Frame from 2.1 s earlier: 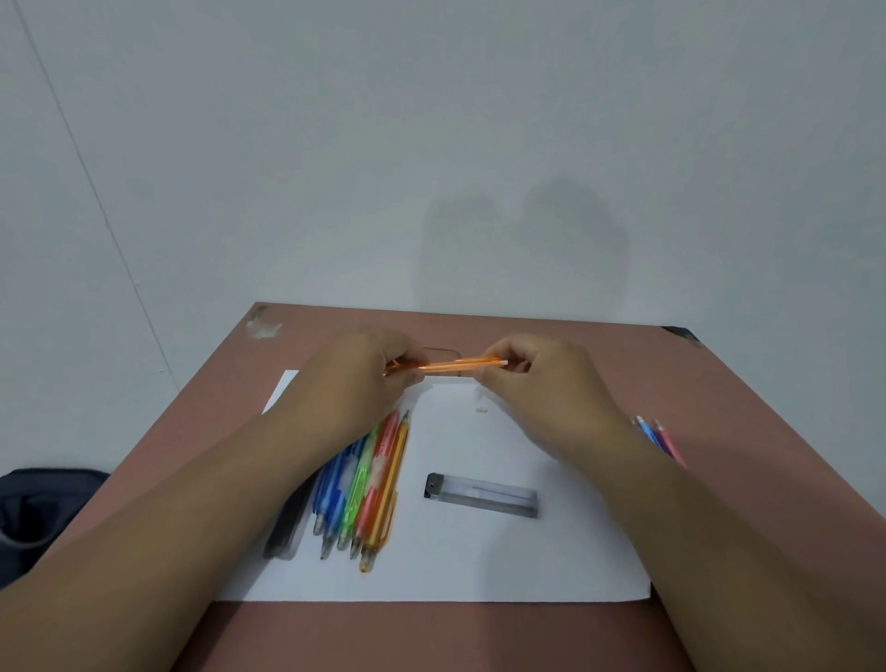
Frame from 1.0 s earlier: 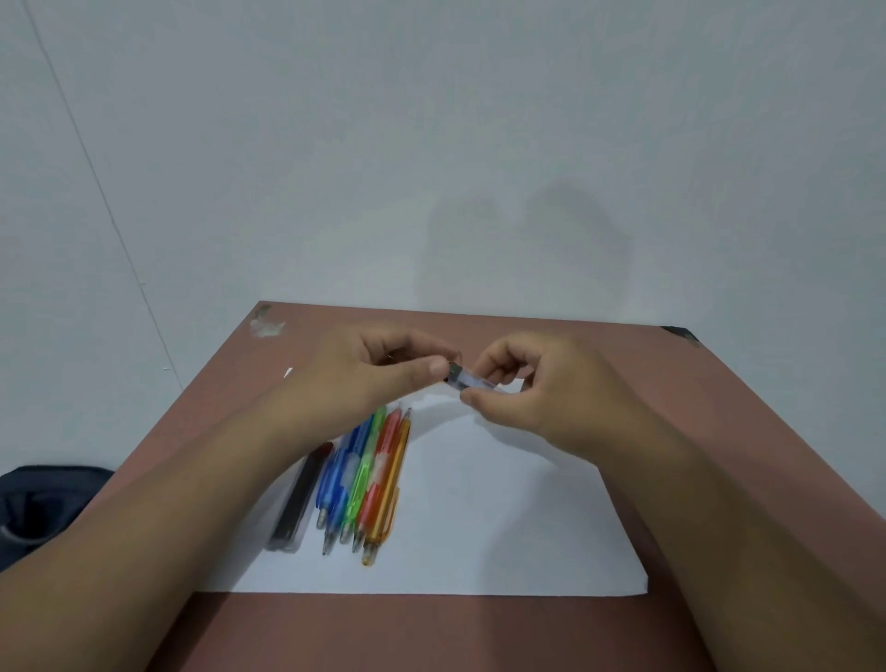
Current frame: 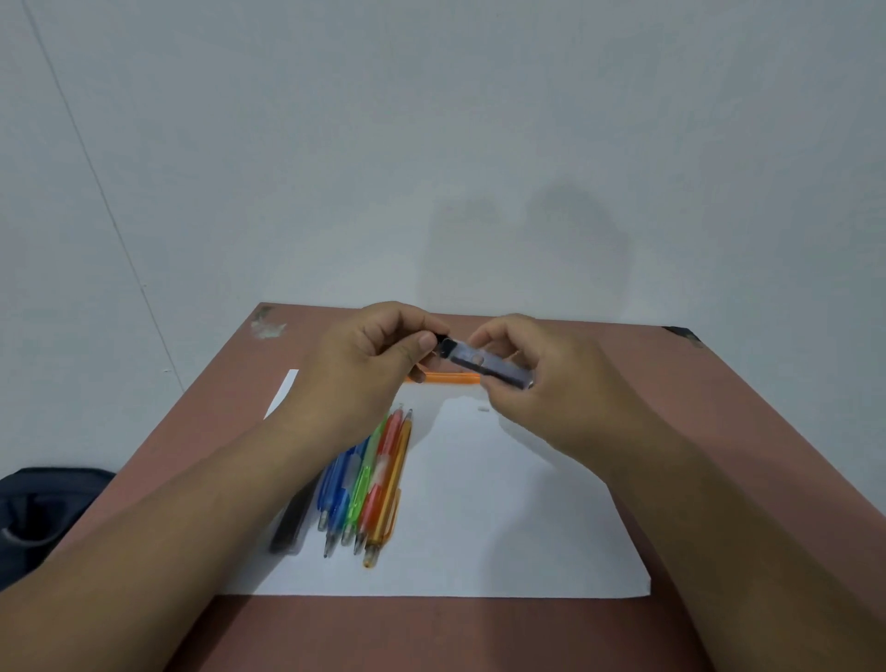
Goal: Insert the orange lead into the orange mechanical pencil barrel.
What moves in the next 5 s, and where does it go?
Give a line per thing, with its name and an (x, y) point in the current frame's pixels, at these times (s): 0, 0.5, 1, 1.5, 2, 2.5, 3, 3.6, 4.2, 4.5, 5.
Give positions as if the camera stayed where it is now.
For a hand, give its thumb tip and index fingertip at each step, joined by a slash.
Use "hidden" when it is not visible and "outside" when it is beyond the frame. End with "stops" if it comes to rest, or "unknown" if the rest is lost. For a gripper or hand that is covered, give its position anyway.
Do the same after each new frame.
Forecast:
clear lead case with black cap: (485, 362) (488, 334) (490, 330) (487, 333) (490, 334) (490, 333) (505, 326) (509, 335) (507, 346) (494, 355) (476, 366)
thin pencil lead: hidden hidden hidden hidden hidden hidden (464, 352) (448, 341) hidden hidden hidden
left hand: (423, 337)/(445, 333) (438, 339)/(452, 327) (436, 330)/(459, 339) (438, 334)/(465, 363) (436, 334)/(467, 364) (436, 334)/(468, 364) (450, 355)/(459, 355) (433, 334)/(439, 340) (378, 305)/(388, 318) stops
right hand: (487, 379)/(472, 354) (502, 343)/(484, 310) (517, 332)/(494, 261) (514, 336)/(485, 277) (515, 337)/(484, 289) (515, 342)/(489, 277) (524, 339)/(502, 276) (522, 350)/(496, 311) (501, 352)/(497, 345) (483, 352)/(485, 326) (462, 365)/(474, 296)

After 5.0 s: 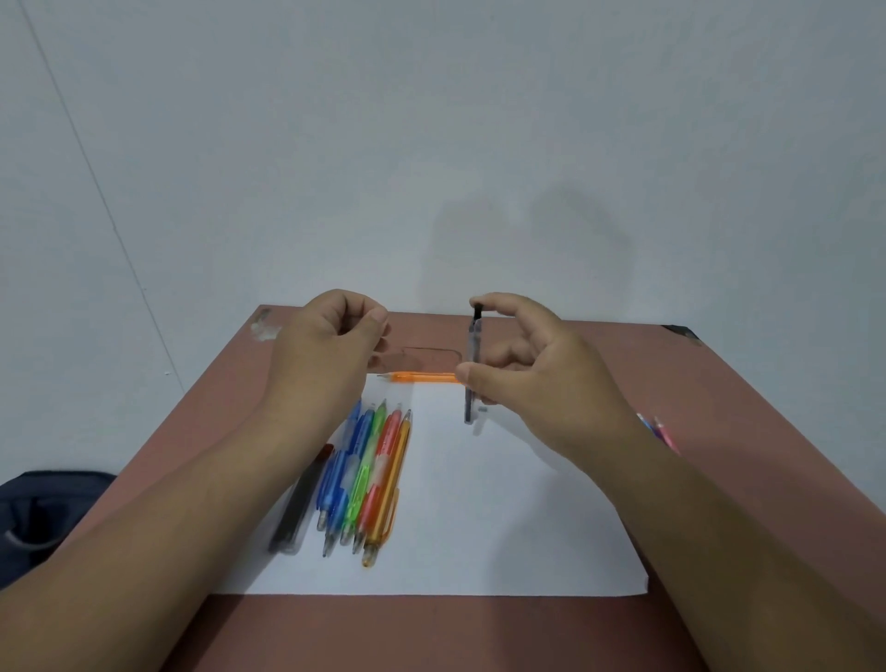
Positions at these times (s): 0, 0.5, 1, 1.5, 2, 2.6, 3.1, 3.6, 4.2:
orange mechanical pencil: (436, 377) (436, 377) (436, 377) (444, 377) (436, 330) (436, 329) (438, 331) (438, 324) (433, 321)
clear lead case with black cap: (472, 366) (479, 483) stops
thin pencil lead: hidden (425, 332) (459, 355) (490, 332) (478, 313) (465, 318) (471, 321) hidden hidden
left hand: (374, 308)/(384, 320) (393, 315)/(396, 326) (443, 340)/(449, 344) (433, 369)/(435, 366) (417, 340)/(432, 337) (423, 333)/(439, 321) (422, 336)/(438, 327) (422, 337)/(436, 330) (414, 337)/(438, 320)
right hand: (459, 364)/(470, 296) (442, 457)/(409, 435) (476, 362)/(467, 364) (497, 341)/(490, 345) (517, 305)/(513, 304) (503, 317)/(500, 307) (503, 318)/(494, 314) (489, 327)/(487, 297) (487, 403)/(487, 414)

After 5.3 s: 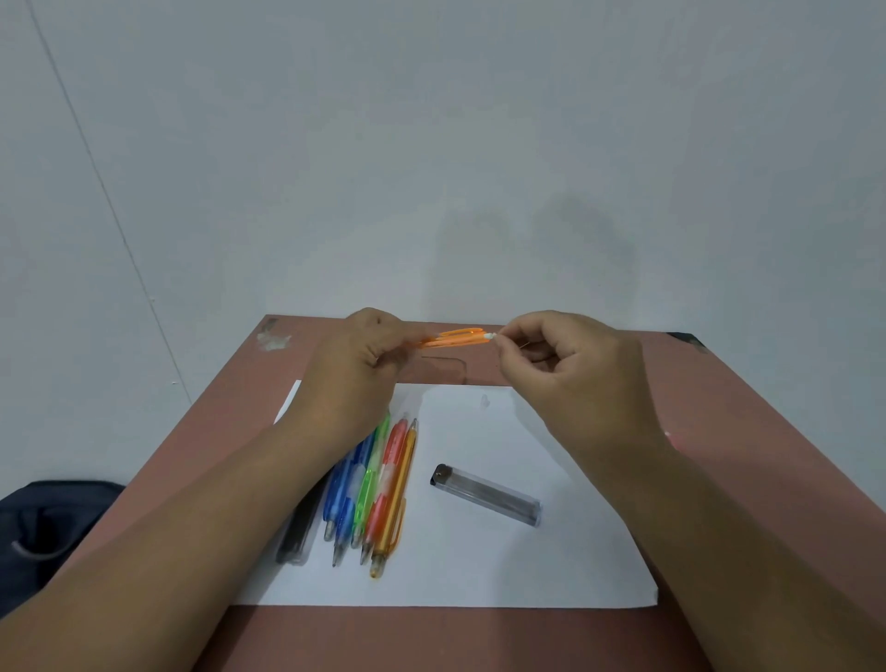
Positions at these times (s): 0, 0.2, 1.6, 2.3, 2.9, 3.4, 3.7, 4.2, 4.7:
orange mechanical pencil: (439, 341) (435, 341) (418, 341) (425, 340) (447, 350) (527, 357) (581, 351) (593, 362) (596, 362)
small white pencil eraser: (496, 335) (493, 343) (475, 341) hidden hidden hidden hidden hidden hidden
small clear pencil cap: (485, 400) (485, 400) (493, 341) (486, 342) (501, 338) (582, 315) (640, 299) hidden hidden
left hand: (394, 349)/(439, 327) (399, 344)/(437, 327) (383, 342)/(418, 321) (387, 340)/(420, 320) (405, 359)/(439, 340) (502, 394)/(510, 403) (476, 329)/(537, 414) (475, 343)/(549, 425) (477, 348)/(548, 429)
right hand: (508, 342)/(500, 343) (507, 346)/(502, 358) (501, 341)/(498, 337) (494, 343)/(493, 341) (507, 341)/(501, 341) (585, 295)/(543, 312) (637, 284)/(612, 318) (649, 303)/(640, 339) (652, 303)/(640, 338)

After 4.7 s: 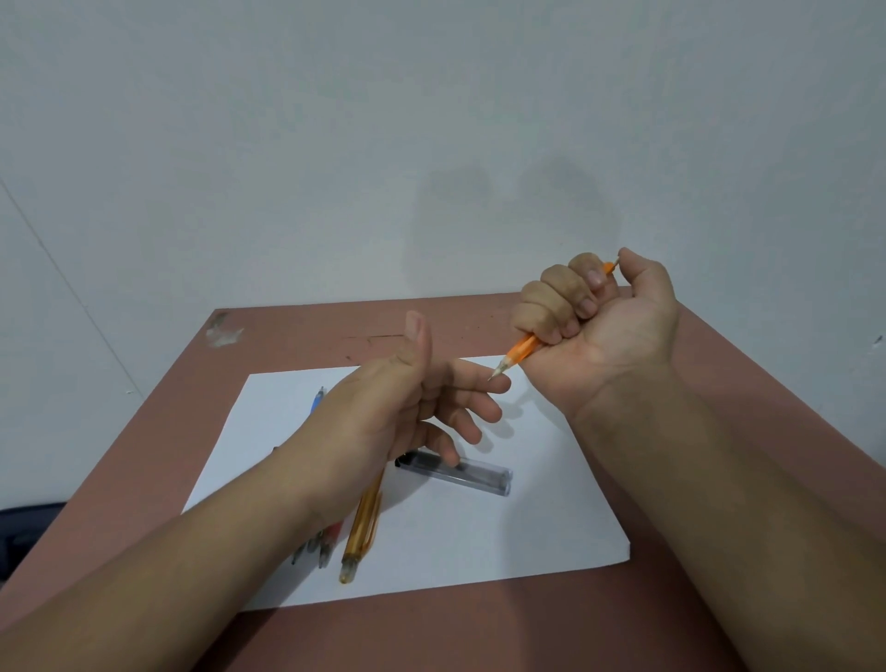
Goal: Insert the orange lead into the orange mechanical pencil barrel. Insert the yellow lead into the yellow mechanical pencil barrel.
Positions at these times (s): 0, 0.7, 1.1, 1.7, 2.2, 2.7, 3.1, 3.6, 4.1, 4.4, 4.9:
orange mechanical pencil: (555, 320) (552, 320) (552, 320) (553, 318) (549, 320) (543, 320) (498, 284) (591, 330) (674, 420) (664, 421) (658, 424)
left hand: (420, 317)/(509, 395) (414, 317)/(506, 399) (411, 319)/(505, 398) (401, 314)/(503, 395) (472, 388)/(497, 391) (469, 384)/(491, 400) (444, 364)/(463, 383) (560, 410)/(558, 400) (656, 472)/(618, 412) (649, 476)/(616, 408) (618, 468)/(597, 394)
right hand: (607, 253)/(596, 290) (603, 255)/(591, 289) (603, 253)/(590, 288) (600, 254)/(594, 291) (593, 258)/(592, 291) (593, 254)/(583, 295) (499, 253)/(463, 266) (580, 308)/(570, 313) (675, 412)/(666, 404) (673, 414)/(659, 424) (630, 420)/(628, 381)

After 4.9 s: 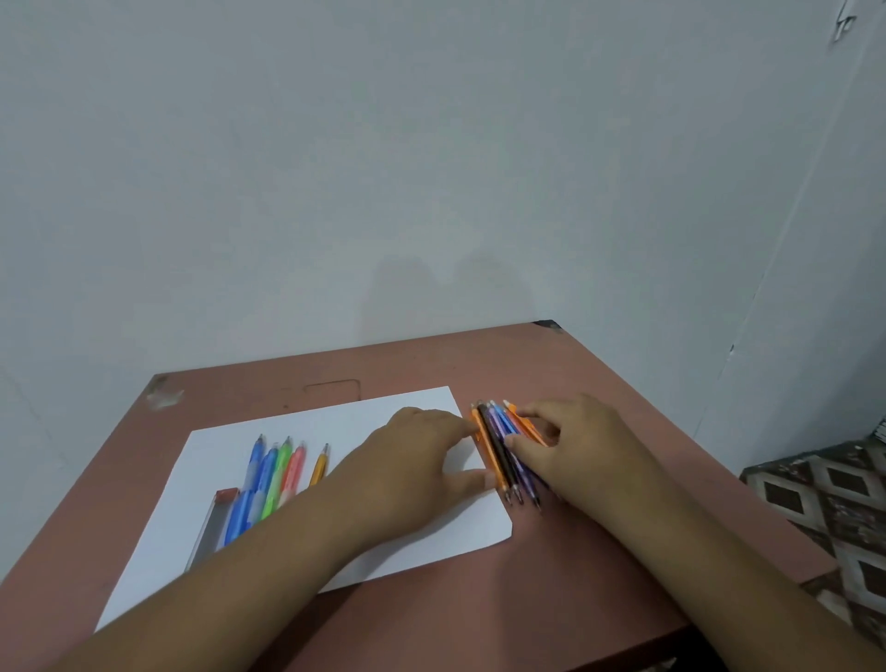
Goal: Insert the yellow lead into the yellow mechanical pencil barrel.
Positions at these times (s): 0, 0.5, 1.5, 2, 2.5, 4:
orange mechanical pencil: (530, 430) (534, 423) (513, 407) stops
yellow mechanical pencil: (317, 474) (317, 474) (278, 524) (268, 396) (262, 358) (271, 405)
small yellow pencil cap: hidden hidden (294, 573) (306, 448) (318, 327) (374, 409)
left hand: (499, 467)/(487, 412) (509, 466)/(500, 419) (279, 472)/(296, 448) (301, 397)/(313, 370) (302, 361)/(316, 362) (306, 403)/(323, 380)
right hand: (512, 429)/(513, 399) (509, 419)/(507, 408) (318, 465)/(301, 473) (333, 407)/(319, 404) (349, 352)/(339, 346) (380, 404)/(364, 403)

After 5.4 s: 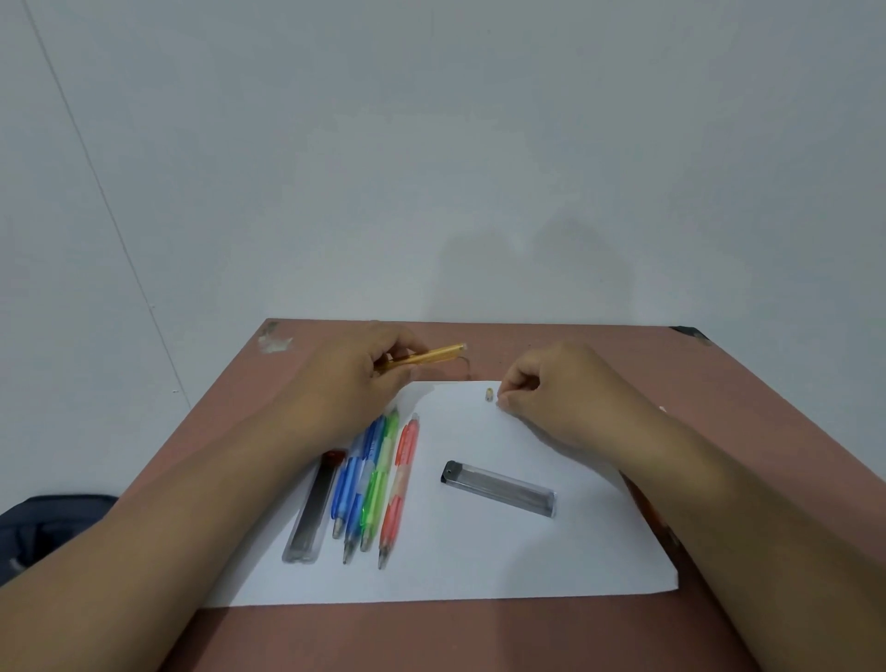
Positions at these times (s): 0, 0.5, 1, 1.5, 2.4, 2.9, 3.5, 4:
clear lead case with black cap: (498, 489) (498, 489) (498, 489) (498, 489) (482, 393) (478, 382) (492, 358) (490, 340)
yellow mechanical pencil: (414, 360) (434, 365) (453, 370) (454, 384) hidden hidden (453, 384) (453, 384)
left hand: (423, 363)/(433, 354) (435, 369)/(444, 362) (407, 364)/(418, 368) (411, 373)/(423, 371) (461, 382)/(469, 361) (445, 370)/(467, 361) (438, 344)/(455, 331) (441, 349)/(459, 328)
right hand: (503, 394)/(504, 404) (486, 363)/(470, 357) (522, 355)/(511, 362) (518, 375)/(505, 378) (474, 405)/(485, 395) (473, 396)/(477, 383) (494, 371)/(472, 359) (499, 346)/(469, 329)

